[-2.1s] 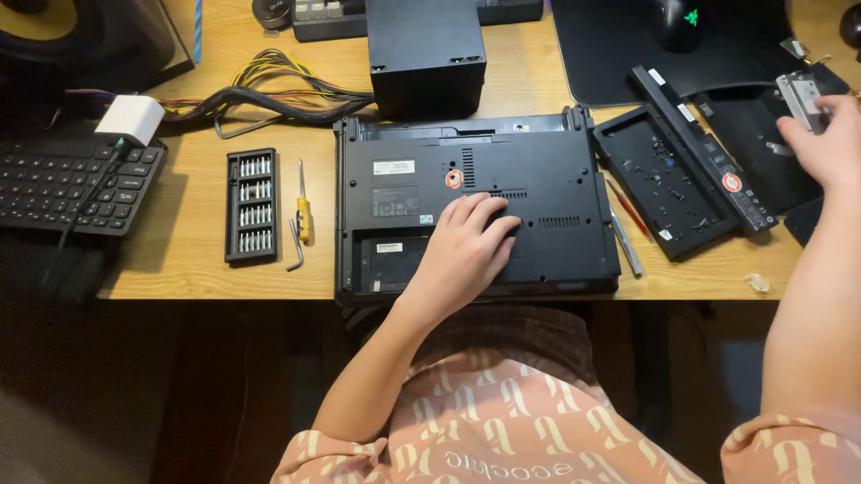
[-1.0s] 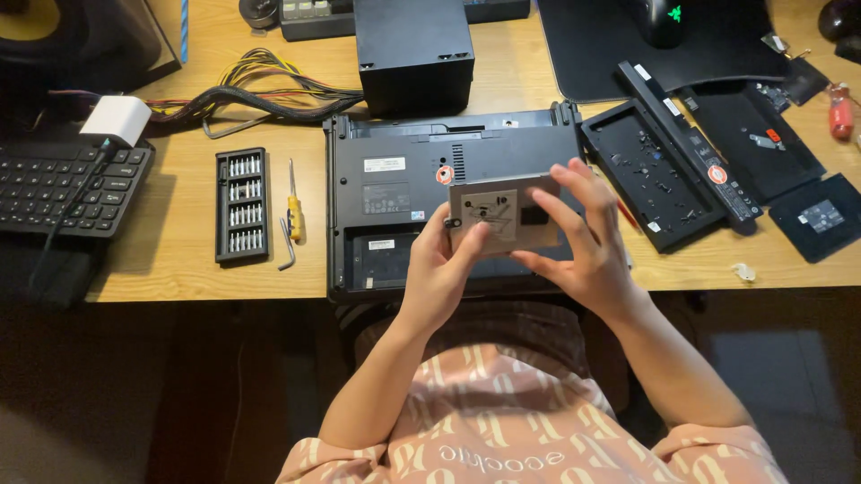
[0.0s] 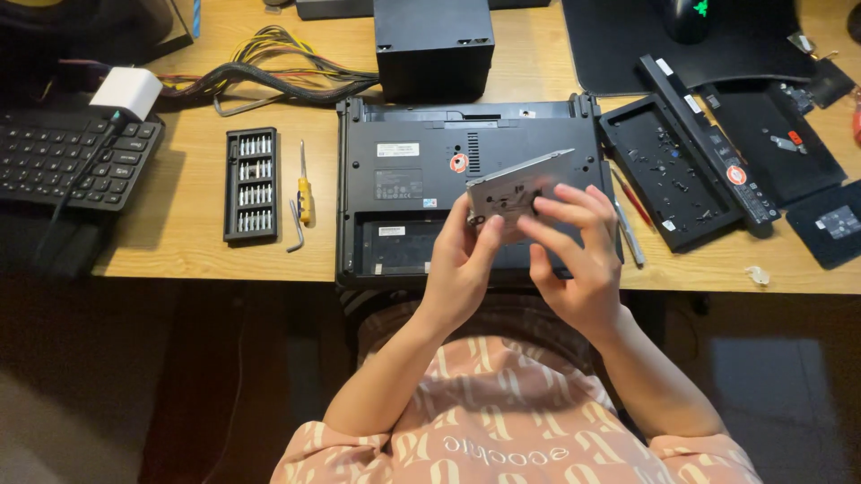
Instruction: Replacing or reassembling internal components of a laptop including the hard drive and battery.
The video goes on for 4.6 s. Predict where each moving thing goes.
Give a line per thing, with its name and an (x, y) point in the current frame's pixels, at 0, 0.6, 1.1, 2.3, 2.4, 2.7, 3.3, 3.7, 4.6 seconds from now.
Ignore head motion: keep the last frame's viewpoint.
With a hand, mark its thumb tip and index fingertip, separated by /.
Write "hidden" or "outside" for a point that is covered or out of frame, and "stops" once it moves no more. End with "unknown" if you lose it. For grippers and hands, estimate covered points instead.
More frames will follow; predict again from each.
silver hard drive in caddy: (518, 195) (528, 234) (532, 229) (537, 233) (538, 231) (537, 235) (535, 241) (535, 236) (533, 244)
left hand: (497, 222)/(499, 191) (507, 254)/(520, 211) (501, 239)/(510, 208) (498, 236)/(499, 220) (500, 234)/(494, 215) (499, 241)/(493, 228) (499, 250)/(496, 226) (499, 243)/(502, 221) (492, 259)/(492, 240)
right hand: (540, 239)/(536, 210) (514, 271)/(529, 208) (512, 255)/(532, 210) (524, 260)/(533, 215) (525, 261)/(533, 214) (524, 261)/(535, 216) (520, 264)/(532, 227) (525, 263)/(533, 223) (525, 273)/(530, 226)

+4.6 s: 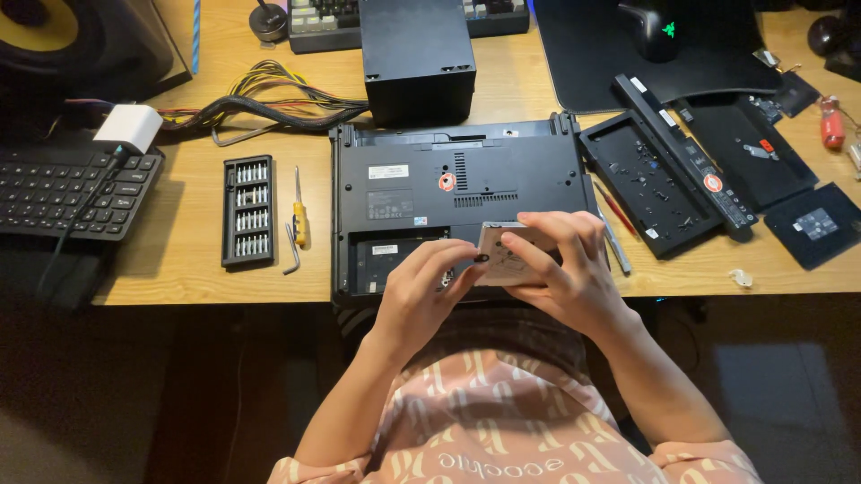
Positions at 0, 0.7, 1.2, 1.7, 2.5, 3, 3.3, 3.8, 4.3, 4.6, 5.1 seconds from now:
silver hard drive in caddy: (514, 254) (510, 257) (510, 257) (500, 258) (399, 254) (404, 252) (403, 254) (405, 254) stops
left hand: (476, 270)/(474, 252) (468, 263)/(470, 243) (469, 262)/(477, 243) (476, 294)/(454, 218) (374, 287)/(372, 232) (379, 287)/(380, 242) (378, 289)/(389, 239) (385, 288)/(387, 245) (392, 295)/(350, 241) (402, 298)/(358, 246) (393, 293)/(356, 244)
right hand: (510, 284)/(510, 237) (512, 291)/(499, 247) (507, 291)/(503, 243) (503, 289)/(497, 229) (486, 256)/(484, 193) (483, 250)/(474, 202) (481, 252)/(472, 207) (482, 250)/(470, 210) stops

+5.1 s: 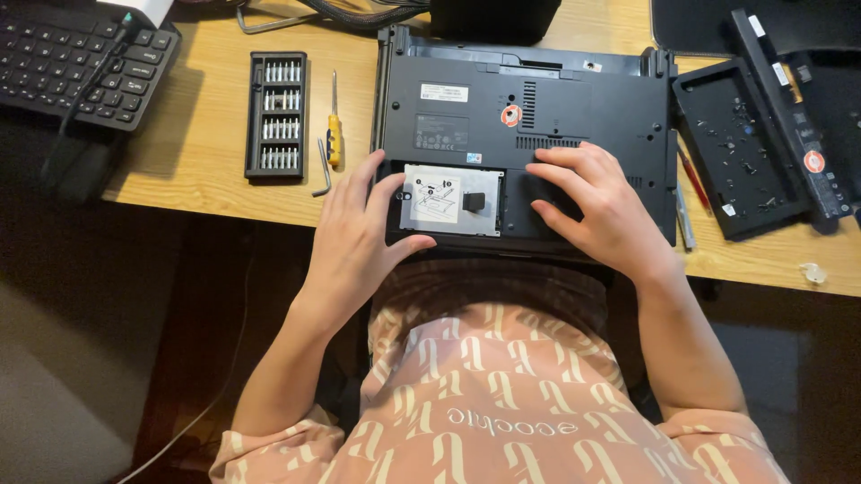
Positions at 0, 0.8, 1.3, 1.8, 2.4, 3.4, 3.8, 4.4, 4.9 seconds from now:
silver precision screwdriver: (683, 218) (683, 218) (733, 196) (560, 272) (536, 264) (428, 150) (419, 155) (403, 157) (387, 165)
left hand: (428, 243)/(394, 182) (427, 245)/(415, 219) (461, 251)/(461, 228) (519, 282)/(524, 258) (477, 276)/(472, 263) (412, 239)/(395, 213) (412, 238)/(392, 213) (403, 182)/(389, 167) (376, 178)/(375, 161)
right hand: (538, 208)/(533, 167) (700, 207)/(711, 193) (725, 188)/(742, 189) (569, 284)/(574, 266) (533, 279)/(536, 257) (416, 157)/(417, 154) (406, 163)/(411, 159) (388, 175)/(403, 151) (388, 175)/(398, 159)

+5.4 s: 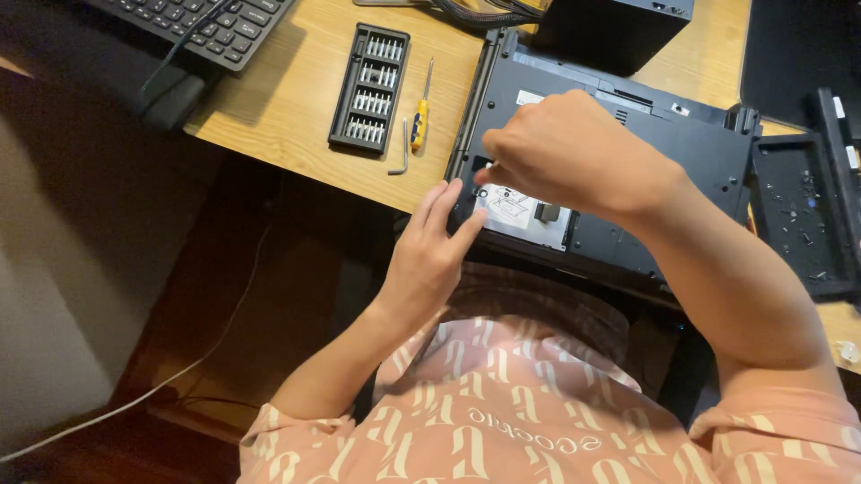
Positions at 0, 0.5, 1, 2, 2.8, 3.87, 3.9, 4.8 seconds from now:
silver precision screwdriver: (482, 179) (483, 177) (508, 191) (559, 221) (688, 239) (626, 173) (626, 166) (595, 174)
left hand: (451, 238)/(479, 211) (451, 245)/(481, 214) (448, 245)/(483, 217) (479, 231)/(482, 205) (553, 215)/(534, 224) (558, 221)/(536, 223) (557, 220)/(536, 223) (554, 218)/(530, 226)
right hand: (476, 182)/(515, 164) (484, 183)/(504, 165) (489, 188)/(516, 167) (586, 239)/(581, 224) (709, 254)/(709, 239) (635, 210)/(624, 169) (632, 212)/(612, 167) (610, 224)/(596, 188)

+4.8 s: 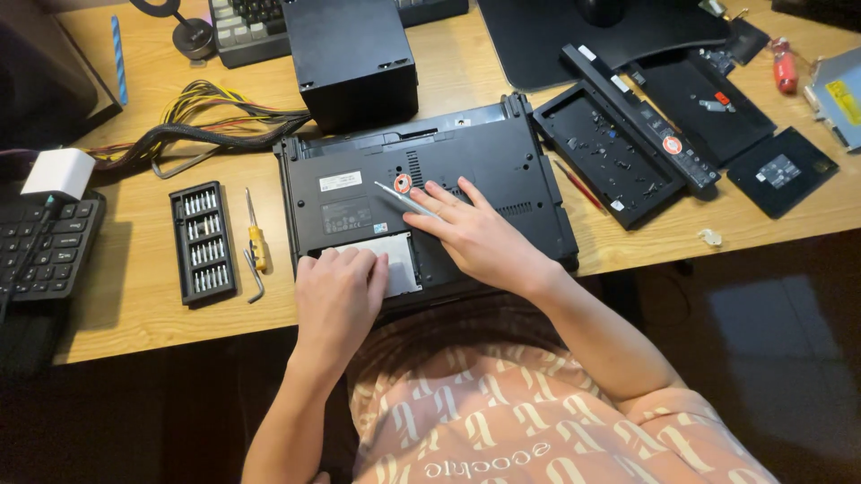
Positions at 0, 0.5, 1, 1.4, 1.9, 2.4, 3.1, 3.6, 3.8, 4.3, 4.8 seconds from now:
silver precision screwdriver: (409, 202) (577, 163) (582, 216) stops
black drive bay cover: (780, 172) (780, 172) (780, 172) (780, 172) (736, 159) (511, 271) (409, 260) (357, 282) (361, 287) (352, 269) (347, 273)
left hand: (388, 257)/(373, 273) (413, 303)/(400, 258) (422, 301)/(399, 251) (419, 296)/(405, 252) (468, 289)/(454, 249) (485, 302)/(477, 288) (297, 292)/(298, 283) (305, 299)/(298, 281) (303, 301)/(298, 281) (303, 302)/(298, 281) (313, 304)/(299, 272)
right hand: (442, 234)/(410, 214) (593, 204)/(596, 166) (637, 206)/(647, 167) (774, 192)/(786, 187) (768, 204)/(786, 209) (516, 306)/(548, 290) (413, 305)/(387, 253) (369, 316)/(344, 265) (368, 295)/(343, 265) (365, 306)/(344, 265) (356, 312)/(337, 271)

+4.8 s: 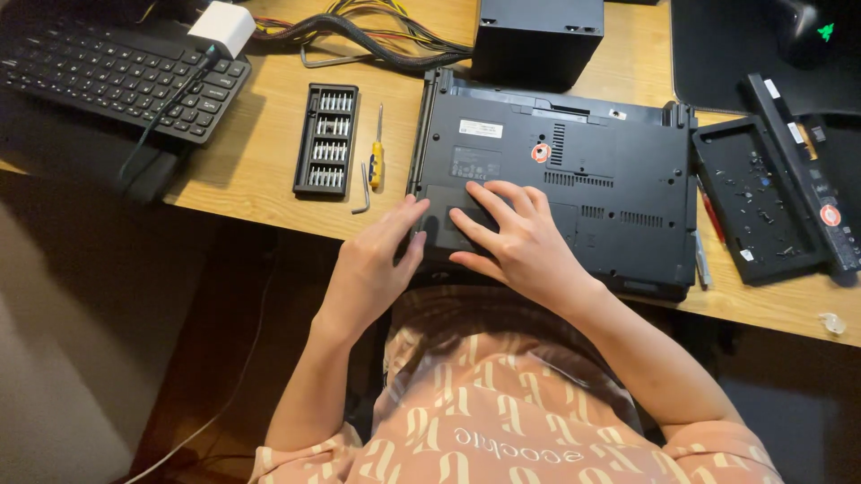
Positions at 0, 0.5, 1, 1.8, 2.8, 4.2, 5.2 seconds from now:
silver precision screwdriver: (701, 259) (701, 259) (701, 259) (658, 245) (567, 173) (560, 159) hidden
left hand: (422, 237)/(423, 203) (472, 237)/(469, 191) (517, 250)/(524, 225) (518, 248)/(524, 218) (492, 239)/(503, 232) (565, 178)/(555, 162) (565, 173)/(570, 158)
right hand: (456, 260)/(455, 216) (610, 221)/(604, 206) (718, 251)/(728, 248) (672, 247)/(677, 235) (563, 173)/(551, 174) (545, 188)/(570, 176) (540, 189)/(542, 170)

